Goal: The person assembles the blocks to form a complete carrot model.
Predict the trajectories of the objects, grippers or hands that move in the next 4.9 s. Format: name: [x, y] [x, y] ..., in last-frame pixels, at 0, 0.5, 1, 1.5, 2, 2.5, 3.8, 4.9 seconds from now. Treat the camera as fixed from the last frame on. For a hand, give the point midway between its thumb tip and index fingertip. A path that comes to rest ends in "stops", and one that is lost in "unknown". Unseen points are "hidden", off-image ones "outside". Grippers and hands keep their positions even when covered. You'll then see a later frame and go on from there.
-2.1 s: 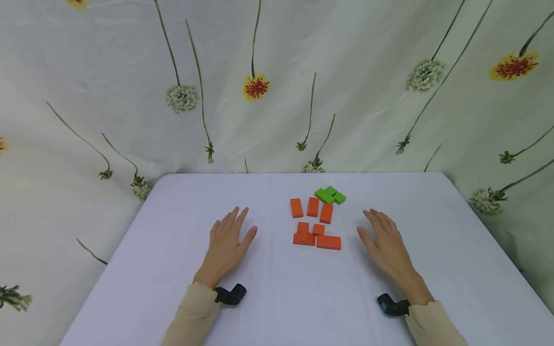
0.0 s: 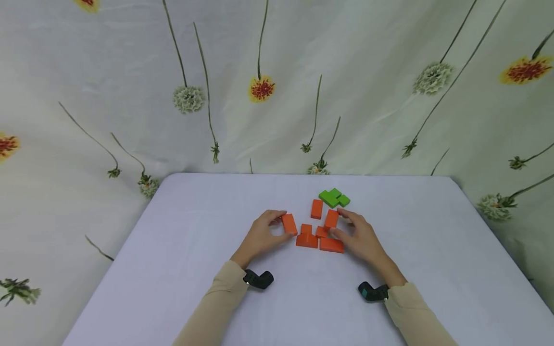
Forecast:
orange rectangular block: [289, 225] [294, 248] [290, 251] [284, 253] [284, 257] stops
orange rectangular block: [332, 220] [323, 234] [308, 252] [297, 258] stops
orange triangular block: [307, 241] [307, 241] [307, 241] [307, 237] [313, 231] stops
left hand: [279, 223] [284, 246] [280, 250] [275, 252] [275, 257] stops
right hand: [323, 220] [314, 233] [297, 252] [287, 257] [293, 255] [291, 257] [307, 245] [321, 248]

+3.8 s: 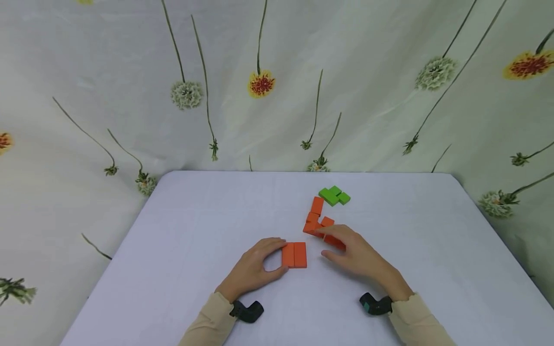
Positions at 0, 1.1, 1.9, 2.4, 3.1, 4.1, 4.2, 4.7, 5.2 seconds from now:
orange rectangular block: [335, 242] [335, 246] [321, 252] [315, 254] stops
right hand: [308, 243] [321, 246] [304, 251] [298, 254] [298, 256] [316, 227] [318, 226] stops

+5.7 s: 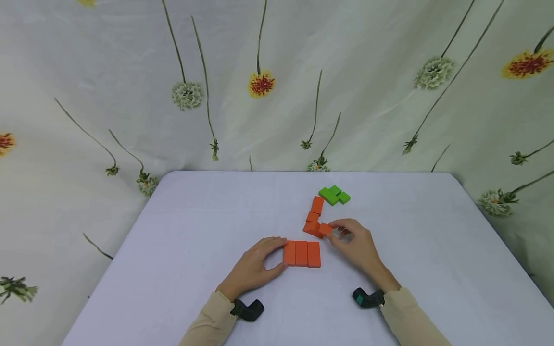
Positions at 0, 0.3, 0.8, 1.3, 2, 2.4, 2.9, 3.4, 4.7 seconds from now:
small orange square block: [325, 230] [320, 237] [307, 254] [301, 266] [297, 273] stops
right hand: [318, 231] [313, 239] [300, 253] [293, 265] [289, 272] [288, 273] [289, 268] [301, 235] [310, 220]

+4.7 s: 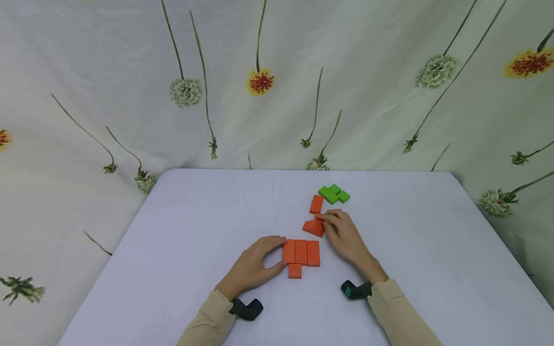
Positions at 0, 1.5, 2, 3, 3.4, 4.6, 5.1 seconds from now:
small orange square block: [319, 218] [327, 232] [318, 250] [308, 271] stops
right hand: [310, 220] [313, 232] [304, 250] [294, 272] [293, 272] [307, 224] [308, 216]

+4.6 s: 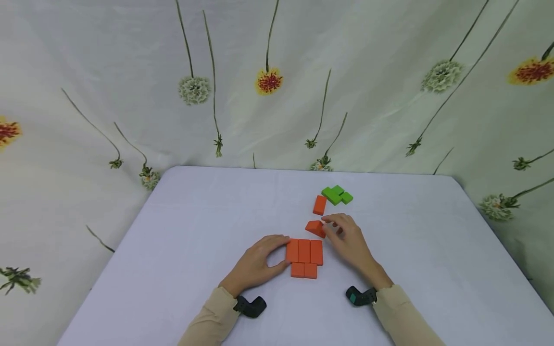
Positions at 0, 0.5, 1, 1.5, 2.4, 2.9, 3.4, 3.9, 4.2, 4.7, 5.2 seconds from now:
orange rectangular block: [319, 205] [322, 206] [325, 211] [332, 216] [336, 219] [331, 226] [316, 254] [307, 273] [305, 282] stops
right hand: [311, 224] [312, 215] [317, 219] [326, 219] [331, 223] [327, 231] [313, 255] [304, 273] [301, 282] stops

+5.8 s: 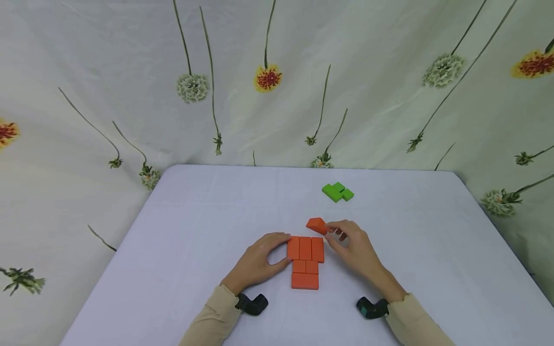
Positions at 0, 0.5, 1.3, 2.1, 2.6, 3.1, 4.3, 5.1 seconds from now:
orange triangular block: [317, 226] [318, 226] [323, 224] [320, 234] [314, 253] [308, 280] [305, 293] [305, 293]
right hand: [316, 233] [314, 227] [321, 226] [320, 238] [315, 256] [309, 280] [305, 290] [319, 247]

